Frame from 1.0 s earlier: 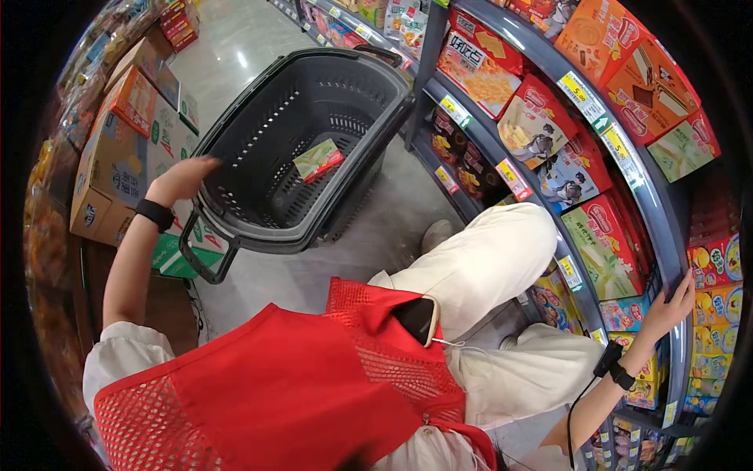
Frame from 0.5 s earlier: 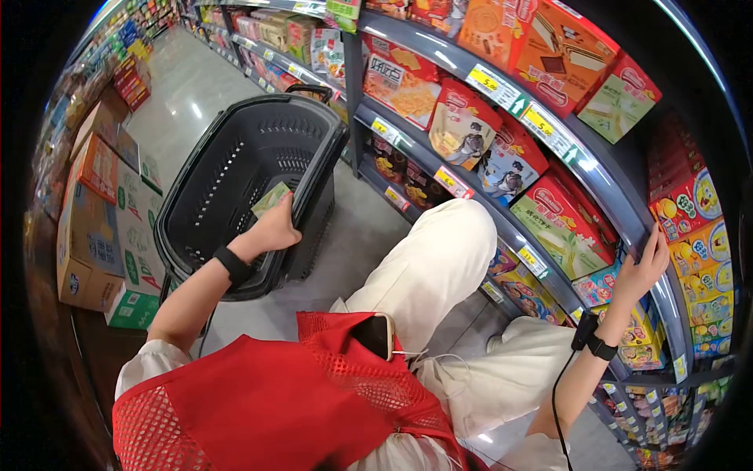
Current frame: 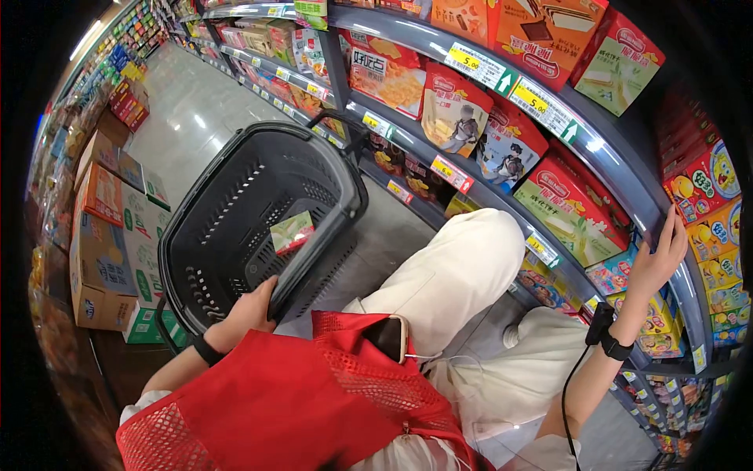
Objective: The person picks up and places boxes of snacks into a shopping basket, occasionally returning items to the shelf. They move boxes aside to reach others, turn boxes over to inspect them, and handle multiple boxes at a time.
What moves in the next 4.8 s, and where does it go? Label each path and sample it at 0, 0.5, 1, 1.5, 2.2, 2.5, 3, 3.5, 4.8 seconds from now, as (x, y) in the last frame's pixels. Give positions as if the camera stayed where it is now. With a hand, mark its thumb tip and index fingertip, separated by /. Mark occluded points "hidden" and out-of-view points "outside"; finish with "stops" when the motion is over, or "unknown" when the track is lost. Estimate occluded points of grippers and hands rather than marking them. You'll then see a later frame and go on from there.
black plastic shopping basket: (265, 230) (279, 233) (296, 238) (297, 245) (309, 231) stops
green and red wafer box: (292, 232) (292, 232) (292, 232) (292, 232) (327, 230) (356, 234) (360, 248) hidden hidden
green and red wafer box: (618, 62) (618, 62) (618, 62) (618, 62) (618, 62) (618, 62) (618, 62) (618, 62) (698, 157)
left hand: (272, 319)/(275, 275) (279, 335)/(284, 291) (307, 337)/(310, 298) (315, 335)/(322, 296) (321, 260)/(322, 225) (362, 271)/(344, 236) (359, 245)/(355, 233) (620, 133)/(658, 115) (667, 189)/(718, 177)
right hand: (652, 235)/(672, 205) (654, 232)/(672, 203) (653, 231)/(673, 203) (654, 229)/(673, 202) (656, 233)/(673, 206) (656, 236)/(673, 205) (650, 236)/(670, 205) (648, 239)/(675, 214) (653, 244)/(680, 218)

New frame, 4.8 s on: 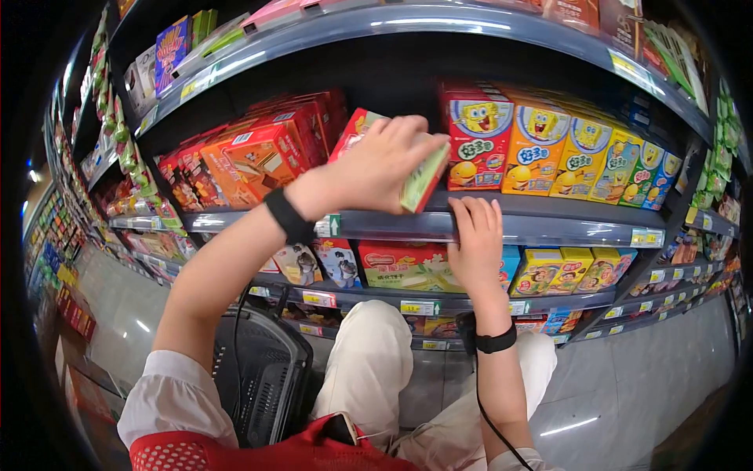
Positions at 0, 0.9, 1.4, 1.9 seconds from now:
green and red wafer box: (392, 159) (248, 384) (303, 390) (267, 387)
left hand: (412, 200)/(444, 138) (262, 385)/(233, 361) (313, 398)/(284, 379) (262, 335)/(248, 318)
right hand: (459, 239)/(455, 201) (275, 352)/(273, 318) (288, 341)/(279, 308) (258, 159)/(256, 128)

